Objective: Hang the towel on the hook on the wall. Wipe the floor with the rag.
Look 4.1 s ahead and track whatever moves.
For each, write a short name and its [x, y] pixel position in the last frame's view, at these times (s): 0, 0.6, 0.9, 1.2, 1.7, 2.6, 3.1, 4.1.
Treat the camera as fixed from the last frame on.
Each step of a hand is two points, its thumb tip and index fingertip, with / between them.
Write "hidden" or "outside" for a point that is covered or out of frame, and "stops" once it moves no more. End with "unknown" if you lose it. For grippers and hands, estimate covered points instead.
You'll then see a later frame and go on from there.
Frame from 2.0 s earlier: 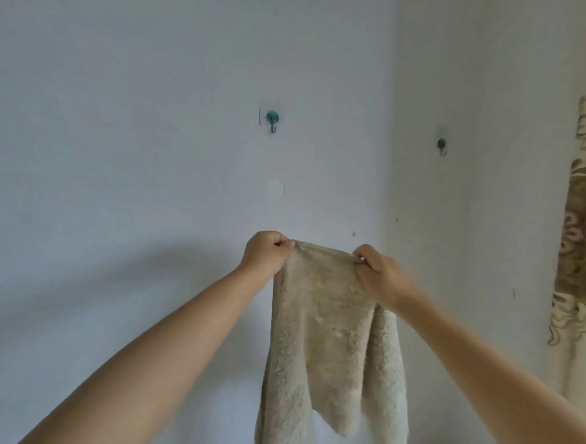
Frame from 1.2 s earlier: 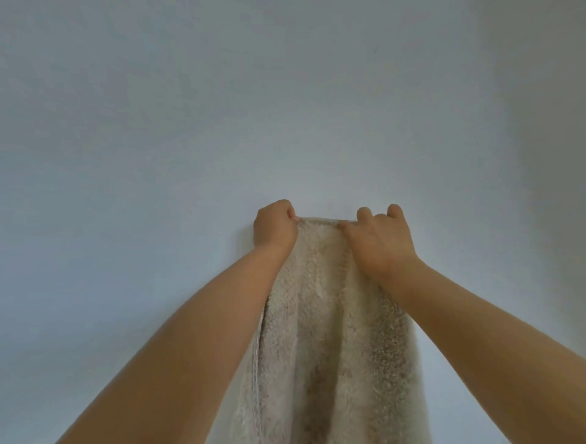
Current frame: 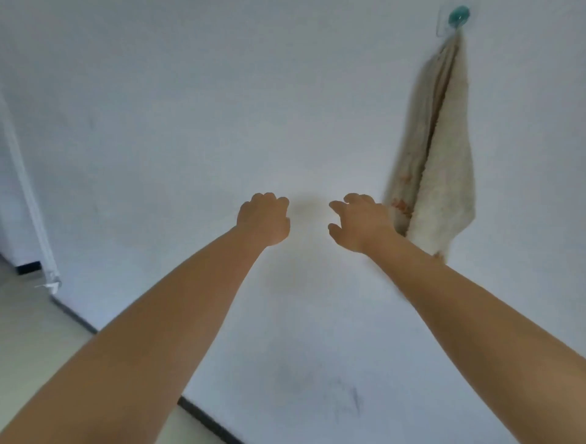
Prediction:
left hand: [283, 213]/[280, 203] outside outside outside outside outside outside outside
right hand: [330, 220]/[332, 203] outside outside outside outside outside outside outside

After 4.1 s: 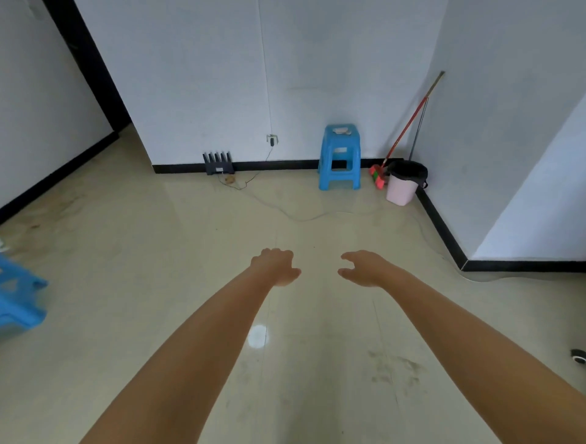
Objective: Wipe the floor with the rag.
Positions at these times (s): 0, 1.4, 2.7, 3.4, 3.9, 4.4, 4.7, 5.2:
small white rag: [342, 130] [342, 130] [340, 136] [348, 131] [370, 136] [364, 167] [367, 187] [417, 246]
left hand: [297, 268]/[288, 255] [319, 103]/[316, 103] [335, 129]/[331, 133] [343, 122]/[342, 125] [370, 124]/[370, 128] [375, 154]/[375, 159] [381, 174]/[382, 180] [440, 231]/[441, 239]
right hand: [337, 269]/[341, 253] [338, 104]/[339, 104] [346, 131]/[349, 135] [353, 127]/[353, 130] [366, 130]/[365, 134] [356, 159]/[356, 157] [357, 177]/[357, 175] [406, 227]/[407, 235]

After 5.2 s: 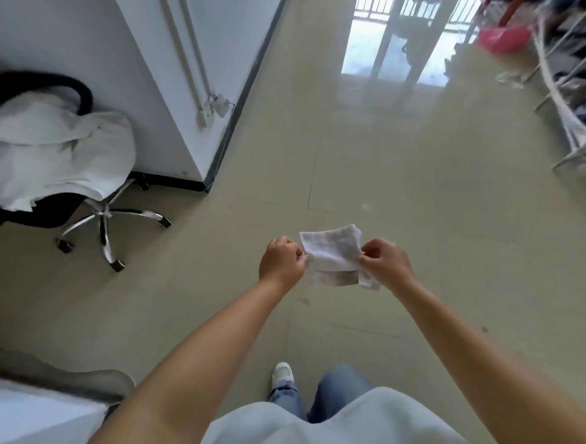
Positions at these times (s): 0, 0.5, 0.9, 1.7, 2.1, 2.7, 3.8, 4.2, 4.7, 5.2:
small white rag: [332, 255] [333, 102] [317, 40] outside outside [305, 24] [294, 107] stops
left hand: [304, 250]/[297, 252] [313, 115]/[308, 122] [301, 58]/[297, 65] [277, 14]/[275, 22] [278, 23]/[279, 31] [298, 50]/[299, 57] [285, 120]/[284, 122] [286, 115]/[285, 118] stops
right hand: [361, 257]/[357, 252] [351, 120]/[346, 116] [335, 56]/[327, 59] [303, 9]/[300, 9] [298, 11]/[296, 17] [311, 31]/[310, 30] [297, 106]/[299, 108] [294, 108]/[292, 113] [295, 107]/[296, 107] [296, 107]/[297, 103]

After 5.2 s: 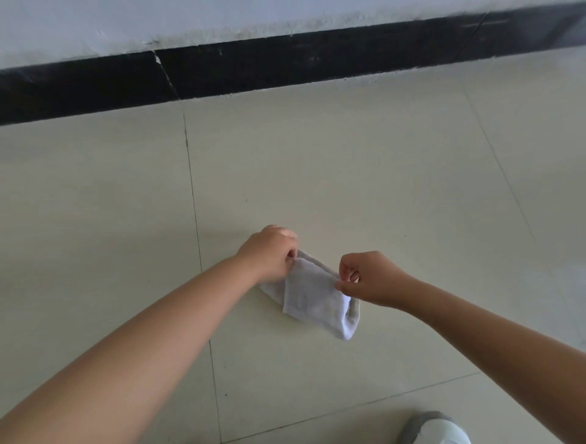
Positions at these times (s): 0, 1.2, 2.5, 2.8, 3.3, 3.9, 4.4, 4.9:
small white rag: [313, 295] [322, 315] [301, 197] [240, 234] [323, 176] [311, 199] [230, 148] [315, 230]
left hand: [287, 253]/[290, 257] [289, 291]/[289, 295] [291, 208]/[291, 183] [225, 265]/[213, 259] [308, 183]/[309, 162] [293, 223]/[290, 217] [213, 164]/[213, 147] [295, 255]/[288, 247]
right hand: [335, 282]/[344, 285] [349, 304]/[337, 304] [312, 211]/[314, 188] [258, 257]/[262, 239] [330, 190]/[338, 168] [316, 211]/[326, 202] [244, 161]/[245, 138] [331, 246]/[338, 253]

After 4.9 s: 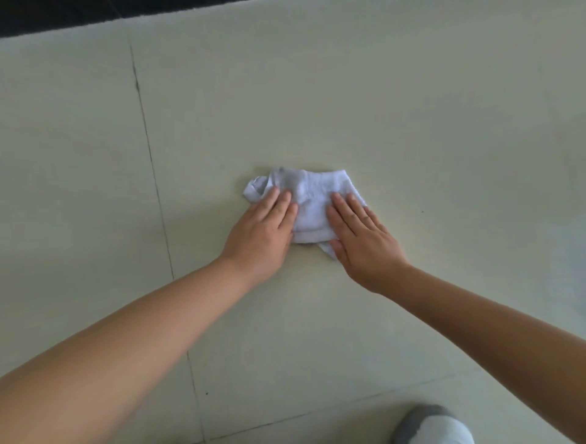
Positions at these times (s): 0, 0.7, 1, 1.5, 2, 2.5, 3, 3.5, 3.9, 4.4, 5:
small white rag: [309, 203] [396, 170] [290, 243] [392, 272] [357, 261] [455, 275] [405, 193] [535, 149] [448, 118] [521, 113] [381, 209]
left hand: [284, 235]/[277, 223] [375, 183]/[379, 154] [278, 257]/[254, 248] [369, 288]/[366, 258] [324, 277]/[326, 246] [430, 275]/[439, 248] [383, 226]/[367, 205] [510, 166]/[503, 132] [445, 157]/[400, 141] [513, 142]/[494, 107] [375, 233]/[332, 240]
right hand: [329, 226]/[337, 229] [408, 196]/[415, 164] [312, 297]/[317, 264] [400, 313]/[418, 290] [367, 306]/[377, 266] [469, 313]/[479, 284] [431, 223]/[419, 189] [553, 176]/[550, 154] [470, 144]/[463, 114] [544, 125]/[537, 103] [420, 224]/[400, 222]

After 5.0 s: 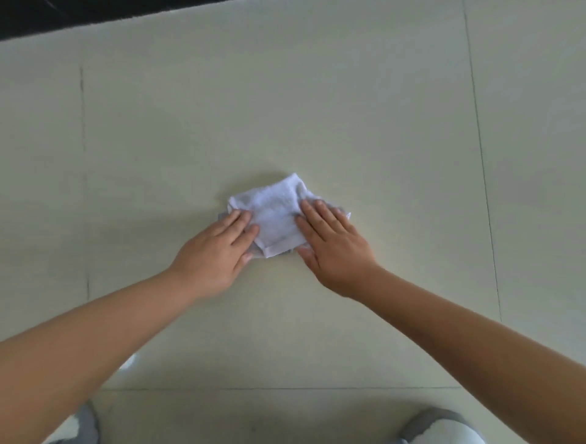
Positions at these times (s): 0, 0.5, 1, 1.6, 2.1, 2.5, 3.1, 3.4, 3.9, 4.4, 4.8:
small white rag: [275, 214] [386, 123] [253, 245] [396, 173] [367, 316] [424, 199] [381, 293] [417, 305] outside [496, 212] outside
left hand: [252, 236]/[233, 237] [363, 151]/[364, 123] [227, 300]/[213, 287] [366, 192]/[374, 165] [339, 359]/[324, 325] [399, 222]/[407, 190] [351, 296]/[375, 267] [375, 305]/[404, 287] [543, 241]/[554, 205] [457, 268]/[435, 231] outside
right hand: [297, 234]/[304, 231] [399, 136]/[412, 109] [275, 270]/[275, 238] [413, 193]/[421, 167] [399, 377]/[395, 309] [440, 217]/[448, 190] [398, 345]/[406, 305] [440, 363]/[437, 327] outside [555, 242]/[514, 213] outside

